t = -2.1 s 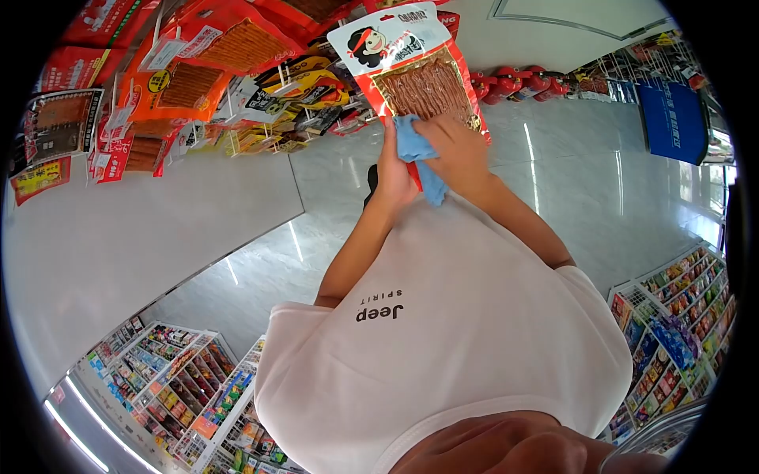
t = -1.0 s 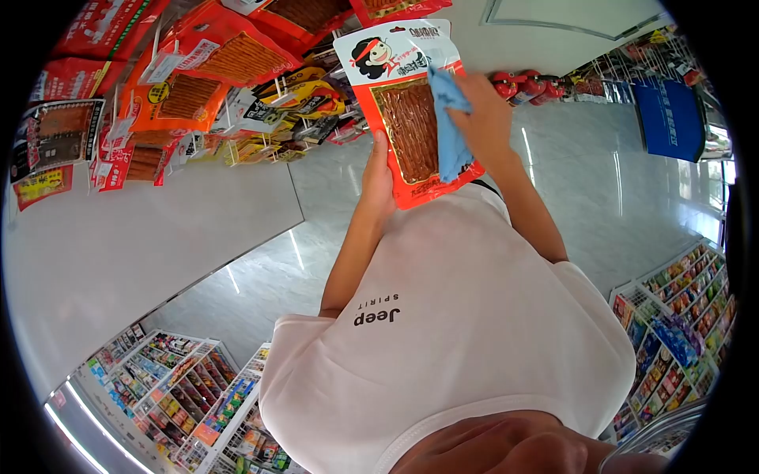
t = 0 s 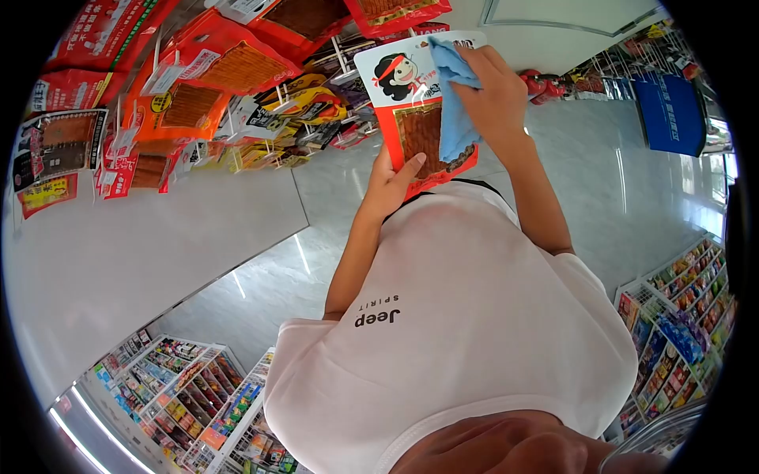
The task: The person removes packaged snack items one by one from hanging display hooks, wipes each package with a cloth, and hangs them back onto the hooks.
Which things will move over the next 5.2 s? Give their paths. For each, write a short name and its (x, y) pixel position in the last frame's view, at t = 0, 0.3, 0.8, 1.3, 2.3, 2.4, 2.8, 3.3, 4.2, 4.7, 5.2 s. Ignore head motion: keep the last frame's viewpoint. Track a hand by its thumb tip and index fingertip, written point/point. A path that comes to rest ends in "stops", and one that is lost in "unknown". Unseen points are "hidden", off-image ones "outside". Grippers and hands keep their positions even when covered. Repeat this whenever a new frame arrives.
red and white snack packet: (425, 111) (425, 115) (441, 117) (446, 110) (430, 97) (422, 94) (419, 100) (415, 109) (455, 92) (428, 107) (436, 102)
blue cleaning cloth: (455, 97) (462, 99) (485, 109) (450, 100) (452, 155) (471, 145) (477, 120) (463, 110) hidden hidden (475, 94)
left hand: (423, 156)/(412, 126) (418, 159)/(408, 126) (413, 157)/(413, 125) (423, 151)/(422, 118) (390, 113)/(413, 101) (386, 113)/(411, 100) (385, 117)/(409, 105) (373, 122)/(397, 112) (447, 134)/(443, 100) (398, 123)/(400, 112) (414, 118)/(418, 106)
right hand: (450, 88)/(450, 54) (463, 83)/(466, 53) (478, 84)/(480, 58) (445, 96)/(443, 61) (452, 150)/(451, 124) (470, 135)/(475, 107) (477, 106)/(478, 79) (459, 99)/(456, 66) (469, 94)/(457, 83) (455, 91)/(445, 84) (475, 78)/(480, 56)

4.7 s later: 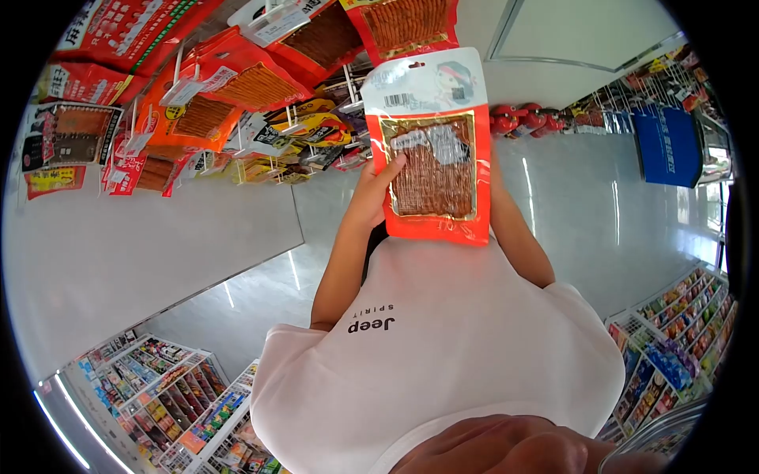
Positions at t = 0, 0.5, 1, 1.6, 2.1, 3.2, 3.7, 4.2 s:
red and white snack packet: (429, 145) (437, 141) (431, 144) (428, 125) (446, 137) (429, 118) (451, 132) (457, 140)
blue cleaning cloth: hidden (474, 136) (470, 139) (434, 167) (437, 168) (462, 176) (450, 158) (460, 121)
left hand: (400, 158)/(403, 147) (415, 155)/(420, 143) (413, 153)/(420, 146) (409, 145)/(419, 136) (409, 147)/(429, 145) (391, 135)/(422, 125) (439, 168)/(439, 152) (437, 177)/(445, 161)
right hand: (455, 130)/(447, 122) (475, 121)/(482, 99) (469, 125)/(476, 98) (443, 160)/(442, 130) (437, 160)/(435, 133) (469, 171)/(470, 144) (459, 152)/(458, 125) (459, 115)/(463, 81)

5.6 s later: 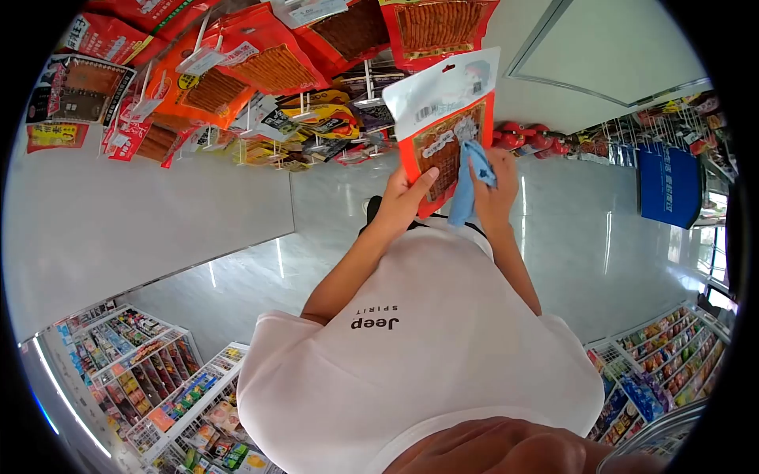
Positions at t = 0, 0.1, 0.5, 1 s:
red and white snack packet: (446, 135) (453, 135) (445, 144) (412, 122)
blue cleaning cloth: (471, 178) (475, 167) (475, 152) (474, 135)
left hand: (436, 171)/(437, 151) (445, 179)/(449, 153) (439, 183)/(382, 121) (376, 123)/(359, 107)
right hand: (476, 167)/(481, 148) (478, 150)/(483, 133) (454, 156)/(446, 142) (453, 119)/(447, 111)

